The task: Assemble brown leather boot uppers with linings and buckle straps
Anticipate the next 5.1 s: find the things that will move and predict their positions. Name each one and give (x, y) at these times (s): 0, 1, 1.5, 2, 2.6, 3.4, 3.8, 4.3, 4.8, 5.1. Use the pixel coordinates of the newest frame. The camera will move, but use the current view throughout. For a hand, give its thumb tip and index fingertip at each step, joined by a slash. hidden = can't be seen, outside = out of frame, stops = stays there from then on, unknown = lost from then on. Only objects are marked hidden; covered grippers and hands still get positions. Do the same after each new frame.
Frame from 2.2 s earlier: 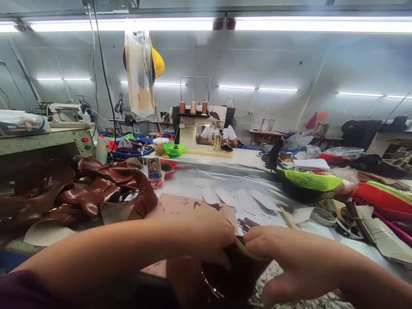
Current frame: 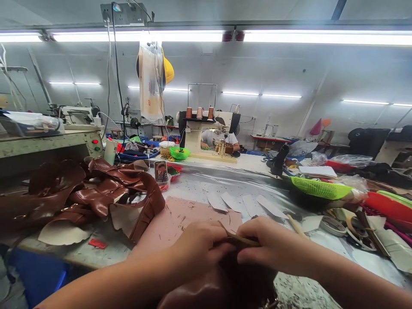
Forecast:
brown leather boot upper with black lining: (229, 279) (230, 262) (229, 250) (232, 249) (240, 225) (210, 260) (207, 248) (211, 258) (212, 257) (206, 254)
left hand: (230, 250)/(227, 257) (229, 239)/(211, 228) (201, 269)/(205, 230) (209, 279)/(193, 295) (210, 187)/(213, 191) (179, 233)/(183, 243) (189, 257)/(188, 258) (191, 261)/(193, 262) (191, 259)/(195, 264) (191, 259)/(196, 259)
right hand: (246, 261)/(254, 258) (247, 247)/(255, 251) (249, 263)/(253, 273) (255, 268)/(263, 273) (216, 287)/(216, 265) (249, 224)/(244, 221) (228, 221)/(227, 205) unknown

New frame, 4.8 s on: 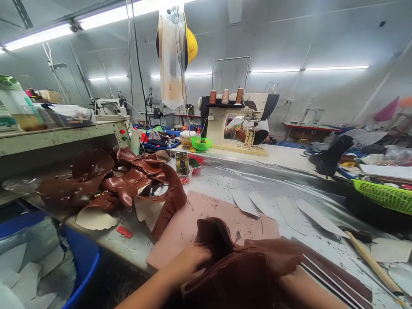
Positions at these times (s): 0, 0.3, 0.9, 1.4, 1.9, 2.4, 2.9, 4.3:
brown leather boot upper with black lining: (241, 270) (235, 267) (232, 263) (230, 262) (230, 255) (222, 252) (226, 250) (221, 244)
left hand: (217, 271)/(222, 276) (218, 272)/(223, 270) (212, 234)/(206, 227) (198, 228)/(194, 220) (204, 281)/(212, 263) (191, 259)/(203, 254) (197, 261)/(207, 256) (193, 243)/(205, 242)
right hand: (265, 280)/(255, 277) (267, 249)/(259, 241) (252, 279)/(237, 255) (280, 224)/(275, 223) (248, 273)/(238, 258) (246, 267)/(245, 271) (245, 265)/(241, 261) unknown

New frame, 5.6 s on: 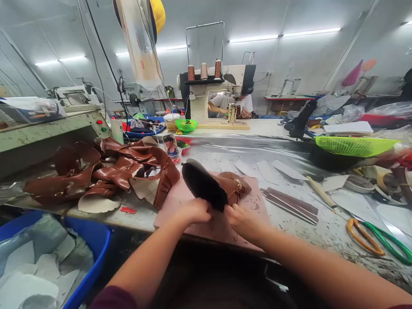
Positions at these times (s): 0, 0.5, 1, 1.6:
left hand: (209, 213)/(211, 215) (209, 206)/(214, 208) (212, 201)/(211, 196) (221, 208)/(223, 201)

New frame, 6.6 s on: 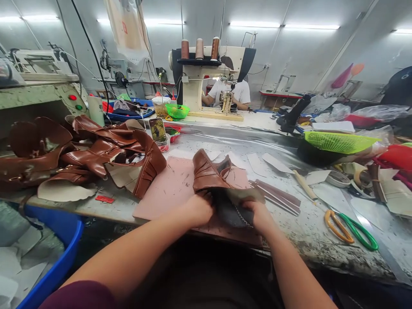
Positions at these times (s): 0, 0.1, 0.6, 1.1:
brown leather boot upper with black lining: (222, 189) (223, 189) (222, 183) (208, 189)
right hand: (244, 214)/(240, 214) (244, 214)/(241, 215) (247, 209)/(245, 207) (236, 211)/(242, 214)

